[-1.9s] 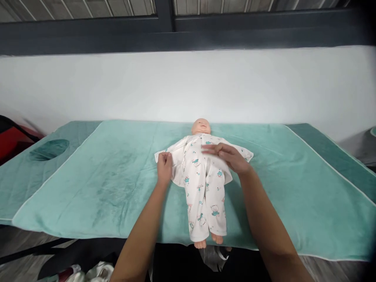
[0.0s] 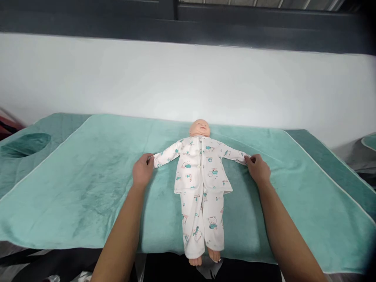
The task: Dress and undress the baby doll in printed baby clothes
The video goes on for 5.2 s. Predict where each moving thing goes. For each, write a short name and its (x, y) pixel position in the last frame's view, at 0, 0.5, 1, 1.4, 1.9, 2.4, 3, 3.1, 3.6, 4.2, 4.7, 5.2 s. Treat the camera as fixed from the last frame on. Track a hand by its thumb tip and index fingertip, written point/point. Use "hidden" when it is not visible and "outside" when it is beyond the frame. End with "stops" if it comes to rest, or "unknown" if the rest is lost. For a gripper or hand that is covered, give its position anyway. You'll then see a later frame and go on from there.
white baby pants with teal print: (202, 214) (202, 214) (204, 217) (207, 224) (206, 221) (204, 217) stops
left hand: (153, 158)/(153, 156) (140, 159)/(140, 155) (198, 262)/(196, 240) (197, 259)/(205, 256) (191, 267)/(196, 269) (185, 188)/(186, 196) (199, 137)/(198, 138) (201, 137)/(200, 138) (203, 143)/(205, 143) (193, 134)/(195, 136) (200, 135)/(201, 136) (203, 137)/(203, 137)
right hand: (247, 156)/(251, 161) (253, 156)/(255, 156) (221, 245)/(216, 243) (233, 274)/(232, 279) (234, 244)/(236, 250) (213, 191)/(209, 191) (204, 137)/(208, 145) (207, 134)/(210, 143) (214, 132)/(216, 141) (205, 136)/(206, 141) stops

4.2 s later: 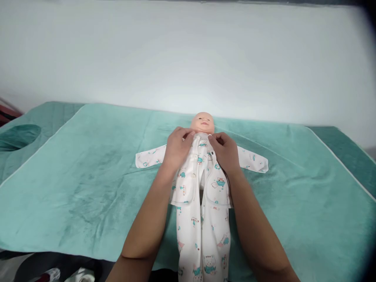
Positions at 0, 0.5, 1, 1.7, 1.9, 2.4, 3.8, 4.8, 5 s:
left hand: (195, 133)/(198, 135) (204, 135)/(205, 136) (207, 138)/(207, 137) (207, 137)/(204, 137) (206, 137)/(203, 135) (204, 140)/(203, 135) (210, 153)/(206, 155) (200, 157)/(204, 154) (202, 156)/(205, 154)
right hand: (210, 137)/(211, 142) (211, 136)/(211, 139) (210, 139)/(210, 142) (205, 145)/(204, 144) (206, 144)/(208, 137) (208, 141)/(208, 138) (213, 156)/(209, 161) (203, 159)/(209, 157) (202, 159)/(208, 157)

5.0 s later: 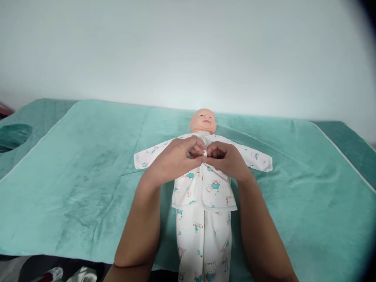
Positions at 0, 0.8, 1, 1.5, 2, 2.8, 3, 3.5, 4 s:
left hand: (202, 157)/(205, 155) (205, 155)/(206, 146) (204, 156)/(207, 148) (204, 151)/(207, 153) (207, 155)/(203, 155) (207, 179)/(204, 179) (204, 178)/(201, 179) (204, 180)/(201, 176) (203, 178)/(201, 172)
right hand: (203, 160)/(209, 157) (207, 156)/(209, 155) (207, 157)/(207, 155) (207, 156)/(207, 155) (208, 172)/(219, 174) (209, 185)/(210, 188) (206, 184)/(208, 187) (207, 176)/(208, 179) (206, 178)/(207, 184)

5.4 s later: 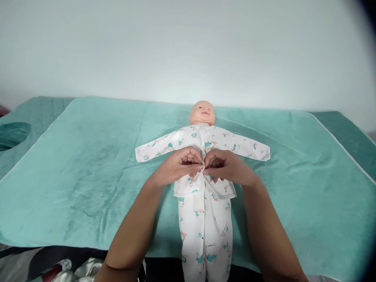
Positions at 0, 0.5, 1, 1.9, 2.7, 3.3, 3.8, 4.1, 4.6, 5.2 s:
white baby shirt with teal print: (204, 157) (203, 156) (202, 156) (202, 157) (209, 174) (212, 185) (205, 163) (206, 162) (210, 170) (210, 170)
left hand: (204, 168)/(200, 164) (202, 171)/(199, 169) (197, 171)/(199, 167) (202, 168)/(196, 165) (188, 200)/(187, 191) (176, 208)/(180, 203) (142, 152)/(140, 149) (133, 145)/(133, 142) (155, 173)/(153, 166) (174, 229)/(175, 227)
right hand: (203, 174)/(206, 169) (202, 173)/(205, 167) (203, 173)/(207, 167) (204, 170)/(207, 166) (218, 205)/(217, 200) (233, 209)/(232, 210) (261, 146)/(262, 149) (268, 137)/(269, 139) (240, 175)/(239, 174) (215, 269)/(225, 261)

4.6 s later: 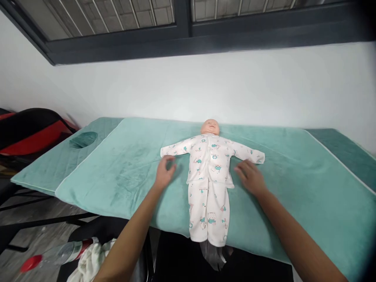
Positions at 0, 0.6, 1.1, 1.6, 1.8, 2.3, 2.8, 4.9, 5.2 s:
white baby pants with teal print: (209, 208) (209, 208) (209, 198) (210, 205) (207, 206) stops
crumpled cream baby garment: (91, 262) (91, 262) (91, 262) (91, 262) (91, 262) (91, 262) (91, 262) (97, 262) (66, 233)
left hand: (175, 164)/(174, 159) (186, 199)/(186, 200) (196, 226)/(199, 215) (198, 241)/(207, 231) (186, 195)/(186, 186) (185, 177)/(188, 174) (182, 181)/(187, 176) (111, 256)/(106, 253) (82, 222)/(61, 218)
right hand: (236, 168)/(237, 170) (214, 236)/(222, 231) (228, 230)/(231, 237) (225, 249)/(223, 252) (231, 197)/(230, 188) (231, 183)/(231, 184) (228, 190)/(234, 198) (234, 163)/(239, 172) (222, 170)/(223, 161)

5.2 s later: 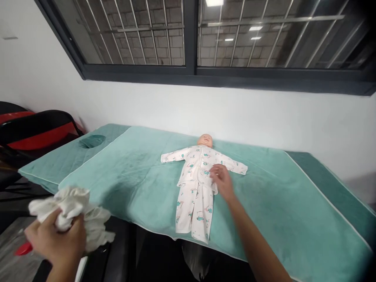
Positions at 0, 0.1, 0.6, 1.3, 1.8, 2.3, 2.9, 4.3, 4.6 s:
crumpled cream baby garment: (73, 215) (114, 181) (258, 159) (260, 189) stops
left hand: (91, 204)/(76, 199) (120, 186)/(107, 178) (200, 174)/(201, 160) (199, 148)/(201, 147) (198, 147)/(203, 146) (199, 147)/(204, 146) (199, 146)/(204, 146) (200, 154)/(203, 156) (200, 154)/(202, 156)
right hand: (209, 174)/(211, 167) (173, 199)/(189, 161) (256, 163)/(263, 150) (211, 157)/(213, 155) (204, 145)/(206, 151) (205, 147)/(205, 151) (205, 147)/(207, 148) (204, 156)/(204, 159) (205, 156)/(206, 159)

